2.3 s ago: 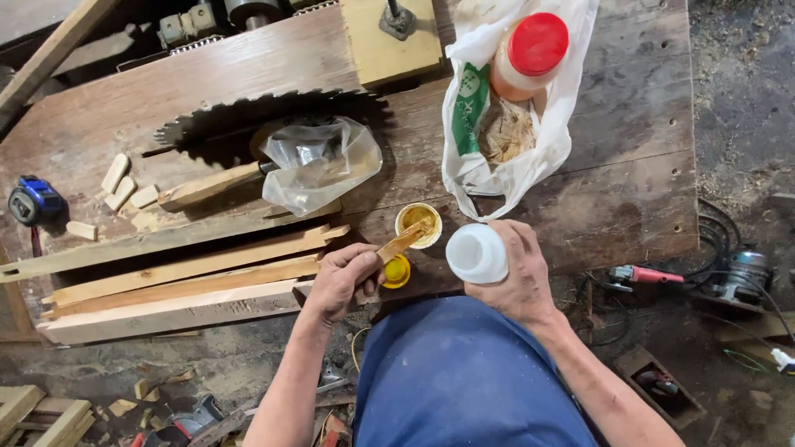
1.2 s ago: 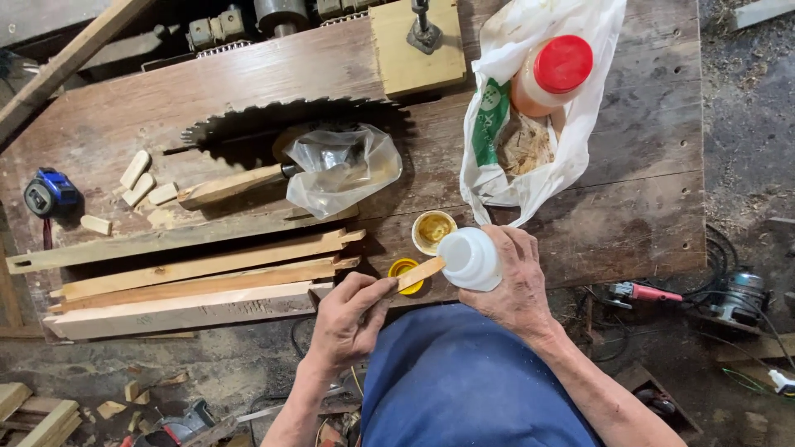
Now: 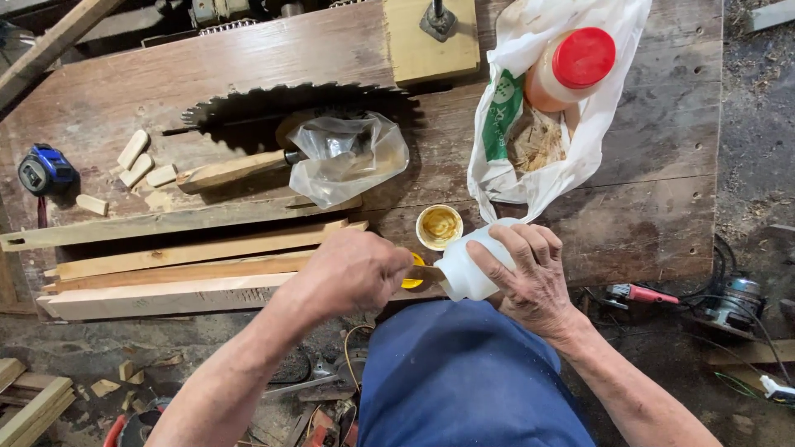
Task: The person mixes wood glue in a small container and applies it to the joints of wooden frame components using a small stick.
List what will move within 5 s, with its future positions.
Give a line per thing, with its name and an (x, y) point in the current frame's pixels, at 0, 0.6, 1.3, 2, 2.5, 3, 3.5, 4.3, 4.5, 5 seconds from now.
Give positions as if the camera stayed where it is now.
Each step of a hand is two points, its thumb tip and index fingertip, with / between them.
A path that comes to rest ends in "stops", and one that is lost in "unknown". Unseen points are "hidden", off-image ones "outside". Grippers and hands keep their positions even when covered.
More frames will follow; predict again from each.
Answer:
white plastic jar: (476, 263) (492, 256) (509, 245) (511, 241) (496, 240) (491, 235) (507, 250) (539, 201) (547, 204) (527, 161)
yellow jar lid: (414, 268) (414, 268) (414, 268) (414, 268) (475, 274) (534, 250) (553, 263) (591, 217) (581, 221) (531, 158)
flat wooden stirring stick: (420, 272) (404, 256) (404, 239) (398, 244) (398, 244) (398, 244) (398, 244) (408, 241) (411, 240) (417, 237)
left hand: (393, 271)/(384, 278) (388, 254)/(402, 255) (383, 249)/(394, 242) (421, 284)/(389, 267) (472, 290)/(457, 253) (533, 266)/(510, 230) (548, 295)/(541, 233) (577, 273)/(556, 189) (549, 262)/(559, 204) (402, 251)/(407, 220)
right hand: (487, 271)/(463, 245) (477, 283)/(505, 226) (487, 271)/(529, 216) (493, 276)/(527, 210) (491, 272)/(512, 211) (488, 268)/(502, 214) (504, 279)/(521, 222) (546, 239)/(571, 162) (550, 248)/(557, 161) (517, 189)/(556, 129)

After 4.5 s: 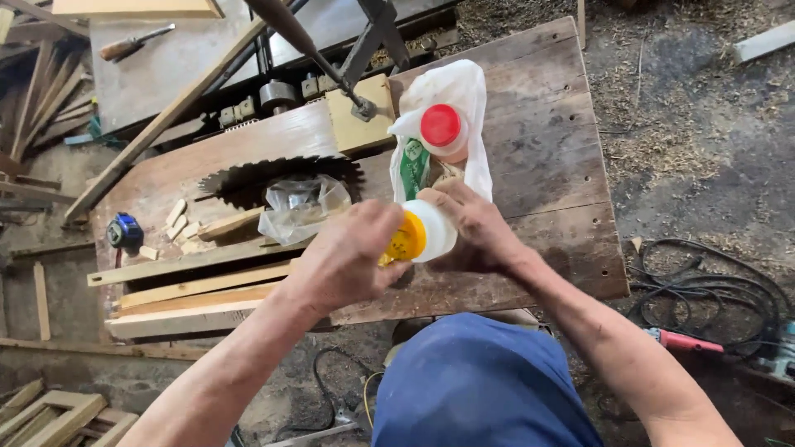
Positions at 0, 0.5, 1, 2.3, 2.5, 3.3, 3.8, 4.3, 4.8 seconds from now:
white plastic jar: (432, 231) (439, 200) (442, 193) stops
yellow jar lid: (406, 236) (423, 197) (435, 186) stops
flat wooden stirring stick: (346, 266) (351, 265) (351, 266) (364, 275) (350, 283) (382, 279) (375, 262) (375, 270) (381, 273)
small cup of glue: (374, 255) (374, 255) (374, 255) (375, 256) (375, 255) (472, 275) (462, 279) (454, 281) (439, 282)
left hand: (403, 271)/(399, 226) (344, 277)/(343, 251) (342, 279)/(343, 269) (353, 282)/(359, 275) (334, 295)/(342, 287) (373, 288)/(377, 277) (370, 262)/(372, 258) (367, 272)/(369, 265) (369, 275)/(375, 265)
right hand: (427, 265)/(417, 196) (429, 222)/(442, 173) (407, 275)/(420, 239) (383, 279)/(385, 228) (380, 277)/(382, 229) (466, 296)/(483, 254) (456, 299)/(469, 257) (450, 304)/(461, 260) (435, 305)/(444, 260)

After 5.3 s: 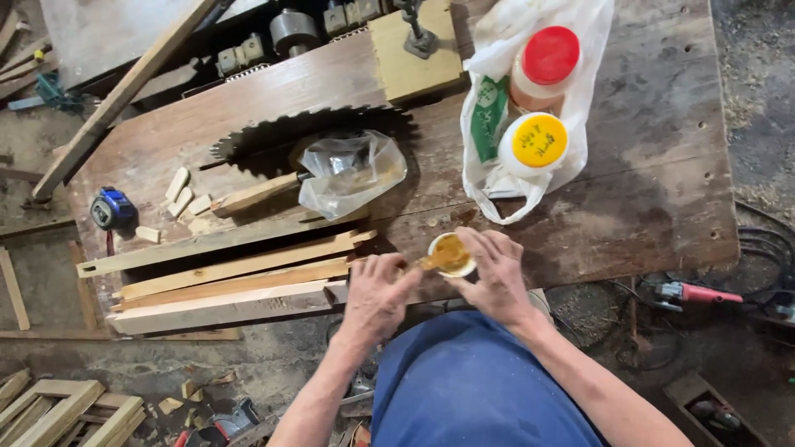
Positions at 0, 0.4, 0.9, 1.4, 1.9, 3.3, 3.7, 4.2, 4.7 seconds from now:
flat wooden stirring stick: (421, 264) (384, 249) (383, 252) (383, 252) (383, 252) (383, 252) (383, 252) (404, 239) (402, 241)
small cup of glue: (452, 255) (412, 236) stops
clear plastic bag of powder: (350, 173) (350, 173) (346, 173) (349, 177) (348, 166) (372, 168) (367, 170) (362, 167) (354, 168)
chisel with pale wooden handle: (263, 191) (263, 191) (263, 191) (261, 193) (230, 201) stops
left hand: (402, 285)/(415, 281) (377, 267)/(379, 263) (319, 190)/(318, 180) (259, 212)/(261, 191) (317, 185)/(327, 178) (379, 171)/(380, 175) (374, 174)/(374, 181) (347, 167)/(346, 173) (320, 179)/(322, 165)
right hand: (449, 276)/(459, 233) (417, 273)/(413, 212) (375, 188)/(371, 171) (386, 181)/(381, 180) (386, 178)/(382, 179) (417, 161)/(411, 138) (415, 166)/(408, 140) (363, 258)/(364, 260) (361, 269)/(367, 270)

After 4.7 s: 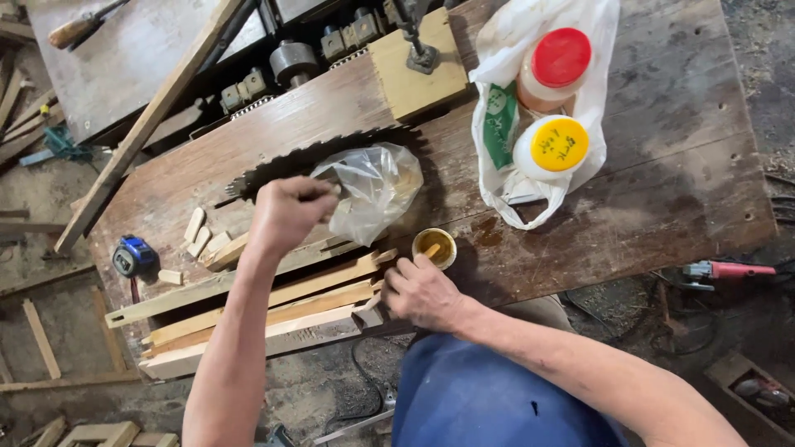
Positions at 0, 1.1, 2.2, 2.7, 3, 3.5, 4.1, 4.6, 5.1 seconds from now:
flat wooden stirring stick: (425, 257) (472, 265) (460, 260) (464, 261) (469, 262) (452, 265) (416, 266) (413, 274) (413, 291)
left hand: (338, 207)/(338, 192) (312, 214)/(326, 203) (364, 218)/(352, 222) (422, 261)/(432, 259) (395, 247)/(404, 252) (335, 231)/(345, 205) (417, 265)/(422, 262) (416, 273)/(422, 268) (411, 293)/(419, 289)
right hand: (388, 290)/(393, 291) (461, 262)/(461, 258) (452, 259)/(449, 254) (458, 258)/(455, 252) (461, 257)/(459, 252) (449, 266)/(443, 261) (434, 270)/(449, 215) (426, 289)/(429, 224) (435, 286)/(438, 223)

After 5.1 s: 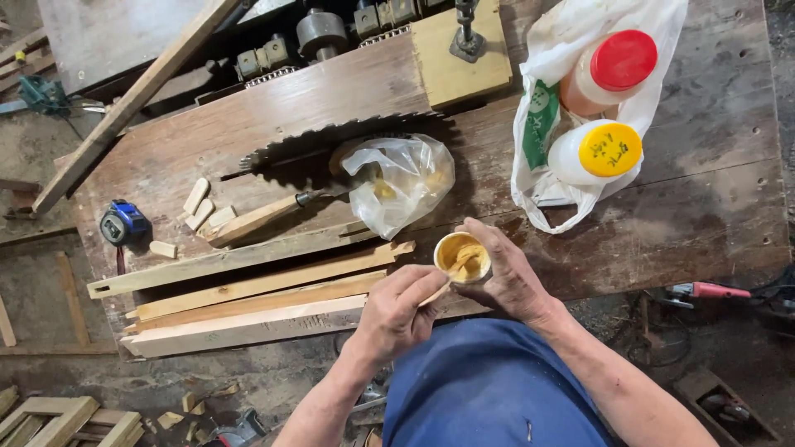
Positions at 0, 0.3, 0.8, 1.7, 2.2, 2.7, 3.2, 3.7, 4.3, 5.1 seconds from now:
flat wooden stirring stick: (442, 287) (444, 301) (431, 296) (430, 299) (445, 302) (478, 317) (462, 296) (461, 279) (459, 281) (484, 288)
small cup of glue: (462, 258) (465, 264) (469, 274) (461, 273) (481, 272) (486, 278) (493, 286) (498, 287) (499, 283) (493, 281)
left hand: (442, 288)/(450, 285) (432, 301)/(447, 295) (432, 298)/(434, 289) (435, 303)/(442, 290) (446, 306)/(454, 300) (477, 315)/(485, 311) (449, 311)/(459, 304) (430, 309)/(452, 280) (430, 303)/(442, 290) (460, 299)/(473, 283)
right hand: (453, 283)/(466, 219) (454, 296)/(478, 221) (462, 298)/(469, 241) (452, 306)/(464, 245) (466, 298)/(482, 240) (479, 315)/(489, 248) (488, 306)/(491, 256) (485, 315)/(496, 266) (485, 313)/(496, 260) (489, 303)/(492, 250)

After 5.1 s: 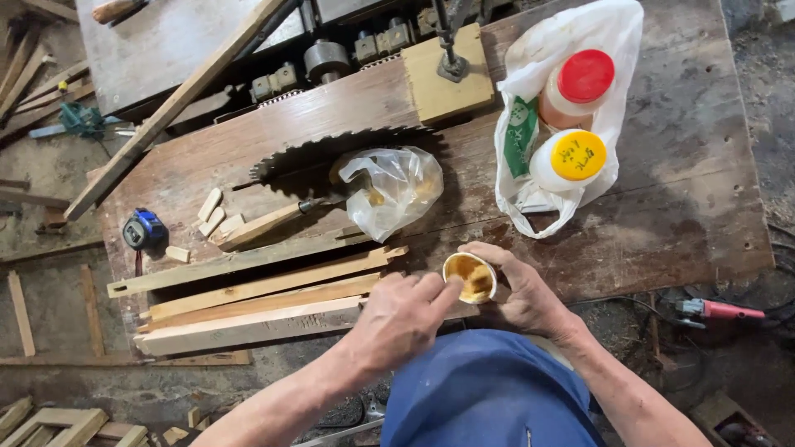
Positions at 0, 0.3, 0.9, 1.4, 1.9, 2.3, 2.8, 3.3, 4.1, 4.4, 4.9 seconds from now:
flat wooden stirring stick: (463, 284) (458, 283) (445, 269) (451, 297) (472, 289) (472, 275) (481, 287) (471, 264) (461, 270) (471, 283) (474, 283)
small cup of glue: (470, 277) (468, 276) (476, 274) (474, 273) (486, 281) (491, 285) (500, 279) (495, 271) (483, 282) (480, 277) (487, 272)
left hand: (441, 294)/(454, 280) (450, 296)/(456, 282) (416, 296)/(437, 274) (439, 306)/(457, 291) (462, 313)/(466, 288) (453, 303)/(458, 275) (455, 310)/(471, 280) (442, 287)/(450, 276) (453, 289)/(453, 270) (446, 299)/(458, 281) (445, 302)/(461, 282)
right hand: (470, 300)/(470, 249) (469, 304)/(468, 248) (473, 294)/(473, 248) (470, 304)/(474, 252) (507, 269)/(466, 273) (506, 270)/(476, 261) (512, 266)/(482, 256) (510, 254)/(483, 243) (486, 256)/(463, 261) (489, 254)/(467, 255) (499, 250)/(471, 249)

